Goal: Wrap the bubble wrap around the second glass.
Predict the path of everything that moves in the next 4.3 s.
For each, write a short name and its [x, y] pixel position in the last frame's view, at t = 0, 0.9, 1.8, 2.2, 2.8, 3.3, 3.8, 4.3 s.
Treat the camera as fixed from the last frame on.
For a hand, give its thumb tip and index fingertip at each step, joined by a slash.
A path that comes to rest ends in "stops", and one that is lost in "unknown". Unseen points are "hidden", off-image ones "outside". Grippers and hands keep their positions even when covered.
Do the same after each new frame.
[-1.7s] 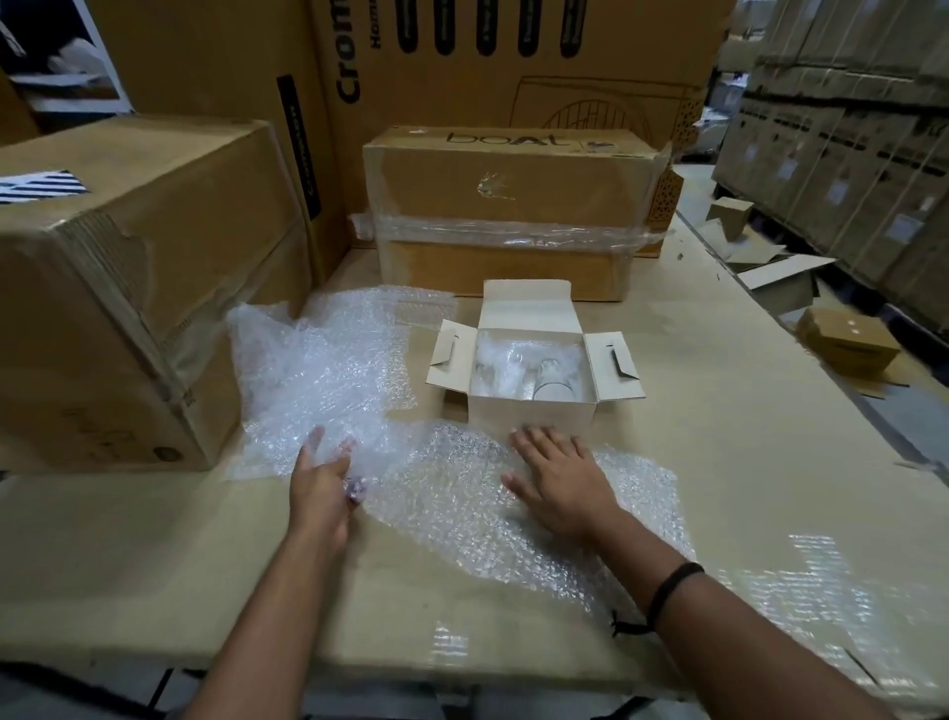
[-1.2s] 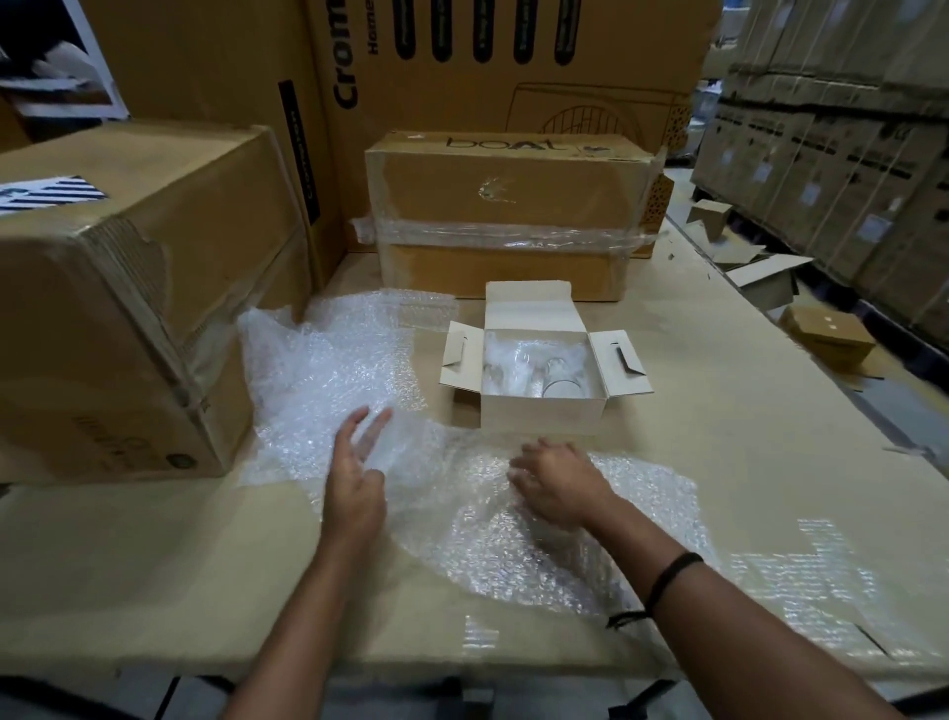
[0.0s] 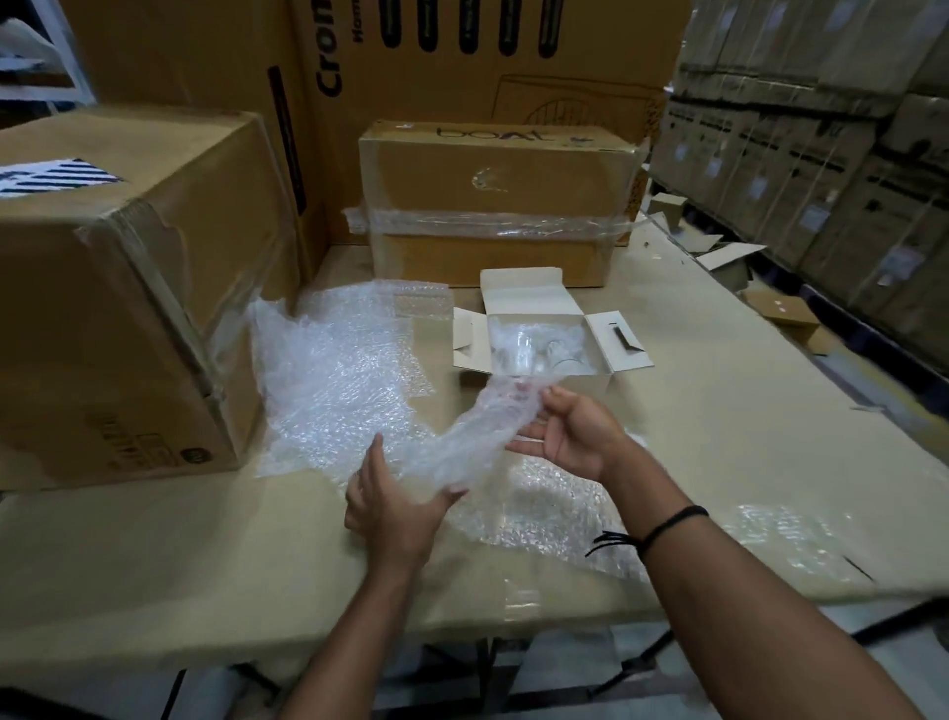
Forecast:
bubble wrap sheet: [504, 472] [580, 490] [571, 494] [561, 464] [563, 483] [544, 415] [558, 444] [560, 452]
left hand: [468, 485]/[385, 437] [488, 509]/[500, 452] [492, 488]/[510, 468] [534, 486]/[494, 435] [528, 470]/[490, 446] [484, 450]/[507, 426] [506, 438]/[487, 413] [516, 465]/[510, 456]
right hand: [543, 395]/[513, 393] [620, 421]/[648, 399] [561, 417]/[575, 414] [563, 394]/[565, 374] [613, 432]/[626, 401] [598, 403]/[580, 386] [606, 427]/[601, 405] [619, 450]/[591, 420]

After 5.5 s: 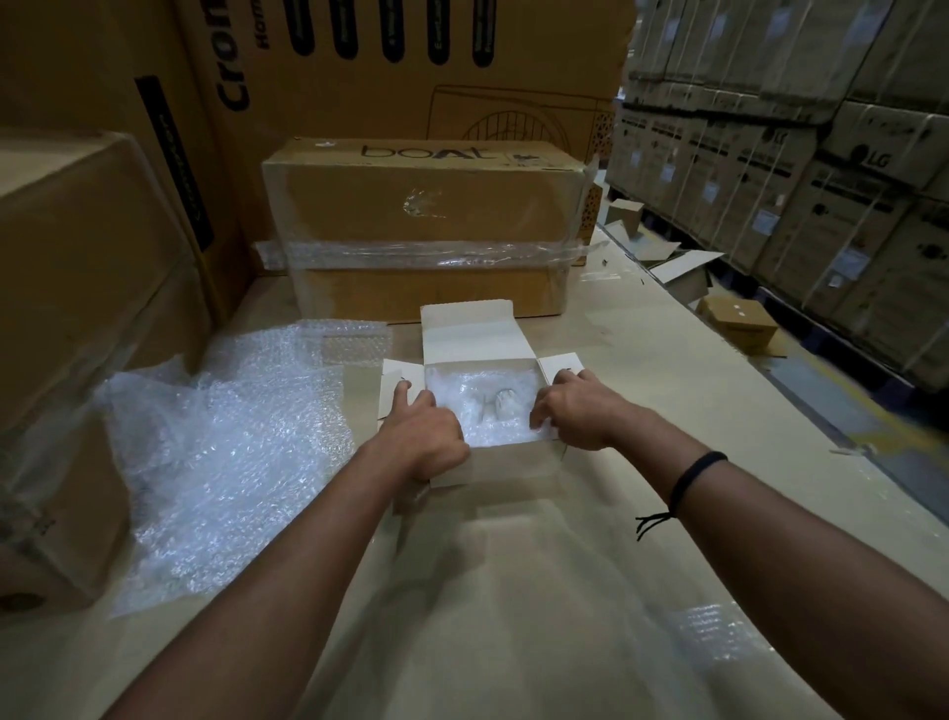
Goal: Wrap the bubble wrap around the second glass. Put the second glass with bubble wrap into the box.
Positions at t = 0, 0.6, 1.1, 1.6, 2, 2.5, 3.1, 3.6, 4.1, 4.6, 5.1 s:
left hand: [457, 440]/[445, 457] [459, 436]/[481, 419] [493, 464]/[499, 431] [497, 445]/[461, 444] [519, 441]/[472, 428] [491, 429]/[442, 450] [458, 449]/[450, 366] [452, 447]/[431, 418] [478, 439]/[435, 425] [402, 416]/[398, 415] [259, 475]/[263, 487]
right hand: [560, 417]/[528, 422] [581, 416]/[543, 414] [555, 436]/[514, 436] [569, 426]/[540, 431] [555, 430]/[522, 436] [560, 419]/[540, 427] [543, 415]/[524, 386] [510, 396]/[477, 385] [532, 439]/[540, 384] [507, 427]/[509, 392] [424, 541]/[425, 495]

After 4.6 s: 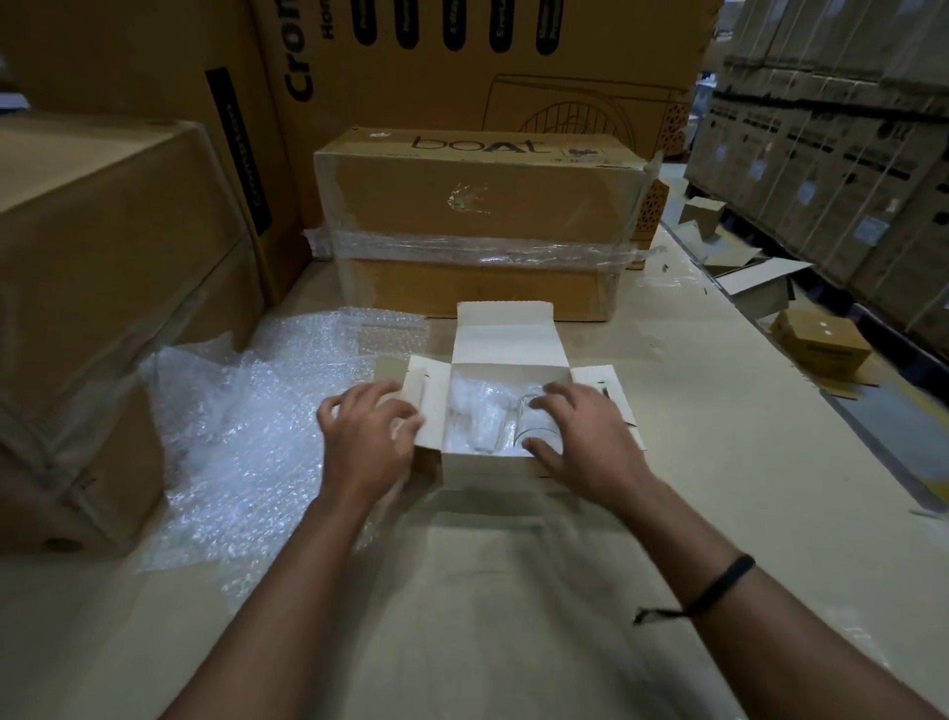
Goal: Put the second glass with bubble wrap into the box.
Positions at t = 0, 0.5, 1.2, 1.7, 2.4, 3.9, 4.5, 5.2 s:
small bubble wrap sheet: [274, 468] [282, 492] [297, 513] [385, 546] [483, 567] [566, 577] [580, 585] [598, 588]
left hand: [417, 417]/[414, 415] [279, 458]/[284, 468] [309, 466]/[315, 467] [305, 457]/[299, 436] [374, 504]/[370, 508] [525, 570]/[516, 540] [539, 570]/[488, 532] [582, 612]/[534, 554]
right hand: [524, 441]/[531, 403] [426, 546]/[434, 498] [344, 531]/[369, 484] [479, 532]/[464, 524] [608, 508]/[587, 528] [566, 517]/[564, 481] [622, 567]/[618, 548] [581, 519]/[586, 506]

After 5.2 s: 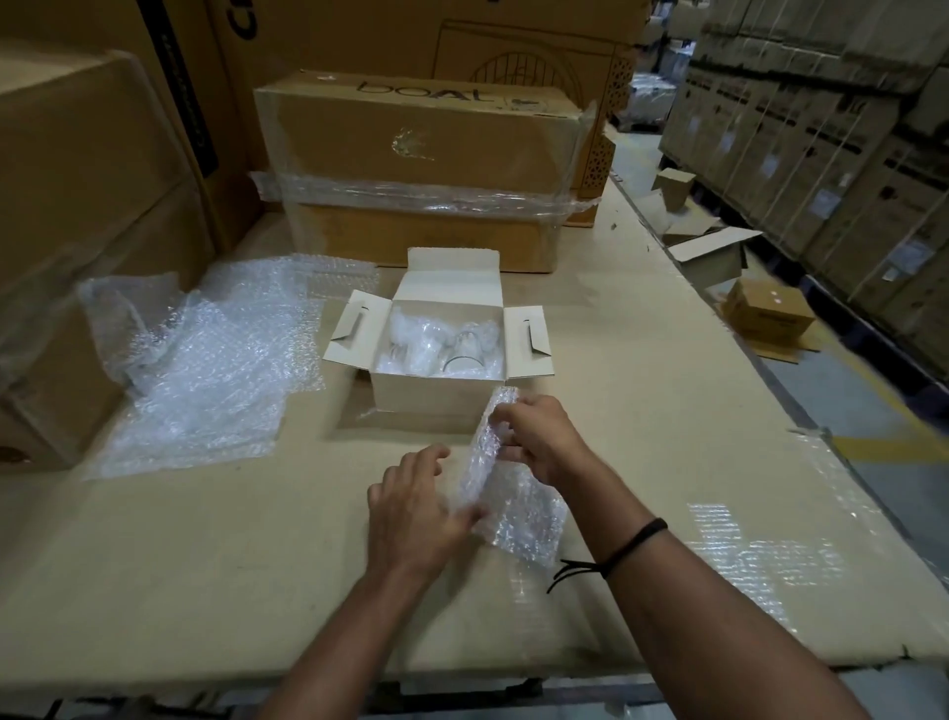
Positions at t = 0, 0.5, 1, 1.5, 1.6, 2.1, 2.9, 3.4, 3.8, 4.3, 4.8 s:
small bubble wrap sheet: [507, 487] [511, 499] [511, 495] [491, 479] [493, 475] [477, 441] [495, 347] [492, 348] [494, 360] stops
left hand: [488, 501]/[451, 457] [458, 511]/[474, 509] [472, 495]/[475, 480] [456, 503]/[458, 506] [466, 494]/[458, 501] [439, 471]/[447, 452] [491, 371]/[499, 369] [487, 375]/[496, 378] [478, 373]/[489, 360] [483, 389]/[499, 365] [487, 401]/[498, 383]
right hand: [494, 428]/[499, 416] [555, 480]/[556, 428] [533, 473]/[532, 405] [566, 453]/[527, 454] [554, 432]/[520, 429] [531, 430]/[509, 419] [496, 331]/[487, 319] [498, 330]/[488, 331] [505, 355]/[494, 357] [497, 357]/[491, 354] [507, 350]/[497, 347]

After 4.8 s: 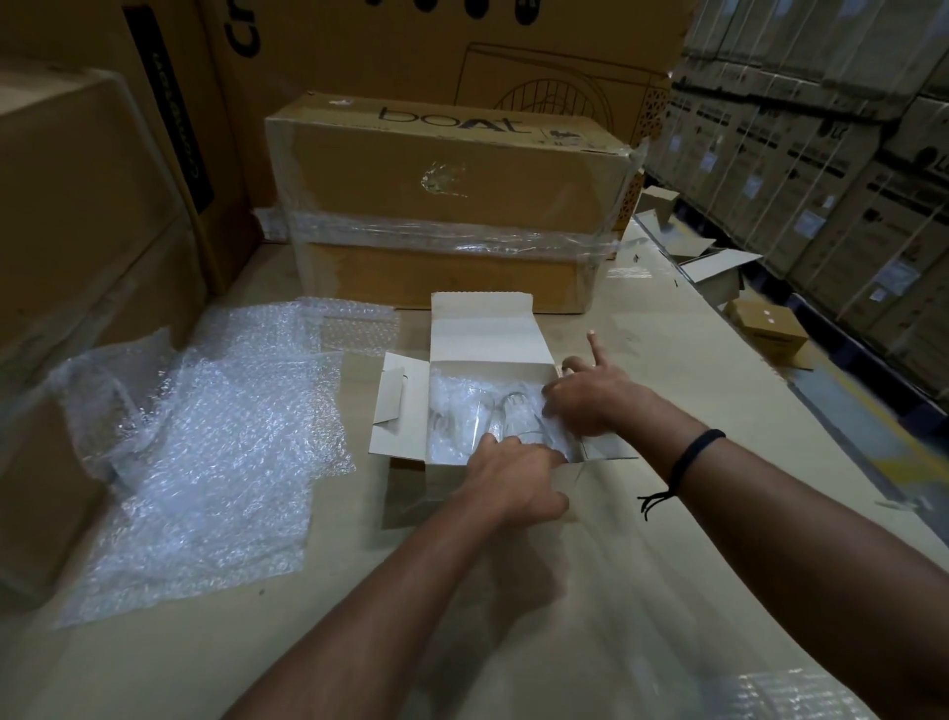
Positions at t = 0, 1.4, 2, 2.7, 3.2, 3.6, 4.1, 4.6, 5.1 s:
bubble wrap sheet: [196, 430] [196, 430] [196, 430] [202, 464] [280, 529] [304, 541] [422, 574] [510, 599] [476, 607]
left hand: [561, 494]/[565, 465] [495, 475]/[443, 453] [318, 464]/[322, 443] [292, 507]/[297, 513] [232, 524]/[179, 489] [234, 511]/[176, 481] [287, 555]/[283, 561] [427, 606]/[397, 637] [346, 641]/[289, 607]
right hand: [565, 419]/[550, 413] [571, 427]/[537, 421] [496, 486]/[475, 471] [404, 535]/[402, 527] [414, 557]/[385, 517] [413, 566]/[398, 554] [495, 529]/[498, 514] [617, 513]/[616, 477] [519, 601]/[532, 523]

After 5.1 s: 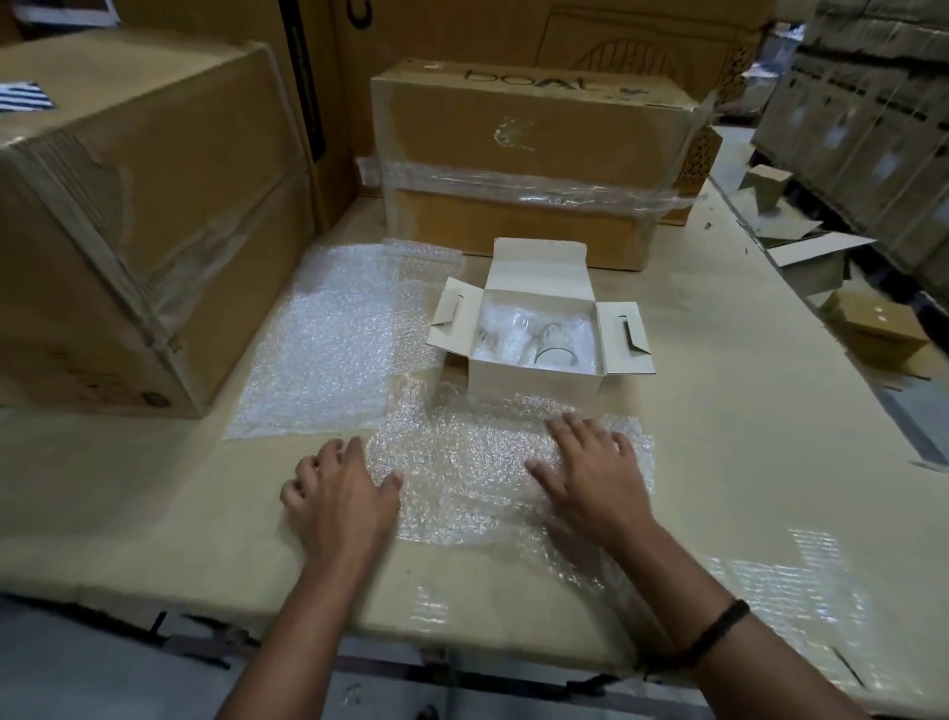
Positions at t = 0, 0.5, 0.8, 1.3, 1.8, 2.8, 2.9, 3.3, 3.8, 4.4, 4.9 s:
bubble wrap sheet: [497, 472] [535, 479] [541, 477] [542, 474] [565, 470] [632, 509] [631, 518] [621, 519] [614, 493] [591, 493] [552, 494]
left hand: [395, 471]/[358, 443] [427, 469]/[420, 444] [426, 472]/[430, 439] [443, 491]/[449, 458] [503, 508]/[464, 443] [571, 545]/[595, 516] [580, 563]/[598, 542] [584, 477]/[557, 442] [558, 457]/[554, 421] [525, 487]/[532, 473] [458, 463]/[474, 446]
right hand: [527, 457]/[551, 415] [625, 447]/[634, 429] [613, 448]/[631, 406] [541, 438]/[552, 422] [540, 402]/[536, 385] [672, 445]/[687, 421] [673, 456]/[688, 424] [676, 483]/[676, 445] [663, 491]/[664, 456] [627, 495]/[617, 478] [585, 425]/[601, 434]

